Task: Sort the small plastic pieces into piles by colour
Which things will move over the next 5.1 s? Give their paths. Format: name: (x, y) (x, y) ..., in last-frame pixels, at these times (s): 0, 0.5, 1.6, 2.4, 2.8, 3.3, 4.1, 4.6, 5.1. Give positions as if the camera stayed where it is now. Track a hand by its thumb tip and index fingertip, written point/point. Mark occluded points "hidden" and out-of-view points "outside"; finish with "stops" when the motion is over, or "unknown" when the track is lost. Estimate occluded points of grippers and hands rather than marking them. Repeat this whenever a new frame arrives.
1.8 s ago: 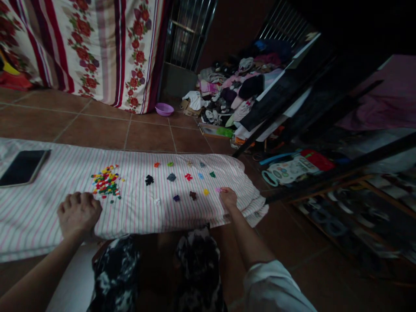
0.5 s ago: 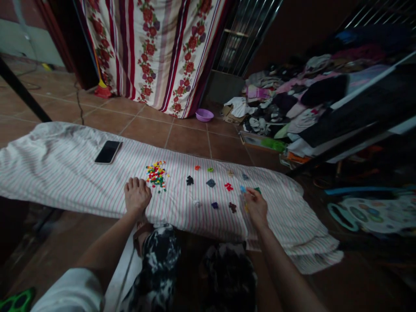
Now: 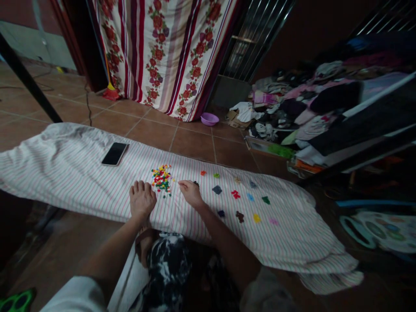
small pink plastic piece: hidden (170, 176) (200, 187) (248, 209) (273, 220) (271, 219) (274, 220) (272, 218) hidden
right hand: (182, 186)/(177, 184) (172, 179)/(172, 176) (200, 189)/(198, 187) unknown

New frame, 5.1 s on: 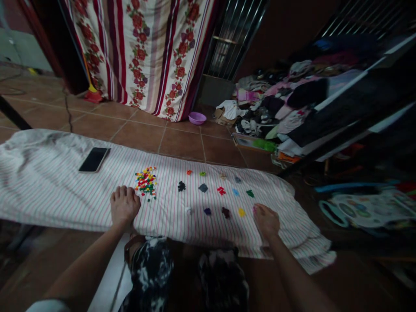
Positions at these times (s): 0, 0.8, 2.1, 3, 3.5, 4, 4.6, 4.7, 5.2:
small green plastic piece: (155, 198) (155, 198) (163, 194) (256, 195) (254, 194) (253, 194) hidden hidden hidden
right hand: (256, 208)/(254, 207) (168, 199)/(166, 195) (164, 197)/(161, 194) (255, 197)/(253, 194) unknown

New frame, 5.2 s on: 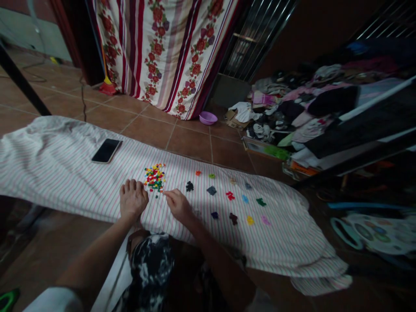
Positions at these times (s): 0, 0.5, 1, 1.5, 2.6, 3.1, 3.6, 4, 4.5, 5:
small green plastic piece: (159, 191) (160, 190) (161, 190) (171, 190) (271, 210) (267, 202) (265, 202) hidden hidden hidden
right hand: (168, 197)/(162, 194) (161, 195)/(157, 192) (163, 193)/(161, 191) (172, 191)/(173, 190) (269, 211)/(269, 208) (265, 205)/(265, 202) (266, 206)/(265, 201) (238, 190)/(235, 187) (161, 200)/(157, 194) (158, 199)/(156, 197)

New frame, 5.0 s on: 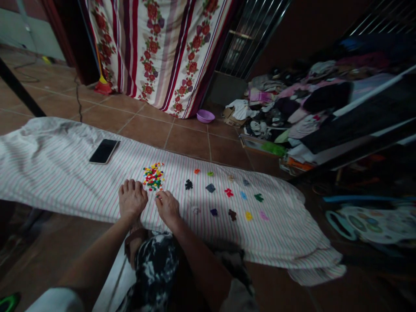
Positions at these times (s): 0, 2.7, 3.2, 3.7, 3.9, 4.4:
small green plastic piece: (157, 196) (266, 201) (264, 200) hidden hidden hidden
right hand: (158, 198)/(156, 196) (266, 204)/(265, 198) (264, 205)/(263, 196) (260, 192)/(258, 189) (239, 182)/(236, 180) (168, 186)/(164, 183)

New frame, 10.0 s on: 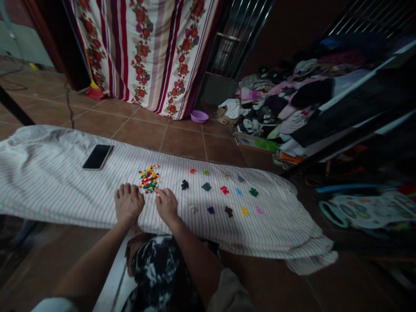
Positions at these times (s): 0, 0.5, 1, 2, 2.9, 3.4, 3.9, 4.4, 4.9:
small white plastic piece: (157, 192) (161, 198) (186, 205) (187, 208) (187, 208) hidden hidden hidden hidden
right hand: (158, 196)/(154, 191) (166, 200)/(161, 198) (190, 210)/(186, 207) (187, 213)/(185, 204) (194, 215)/(190, 210) (194, 212)/(190, 207) (169, 198)/(164, 196) (160, 190)/(154, 189) (159, 191)/(154, 191)

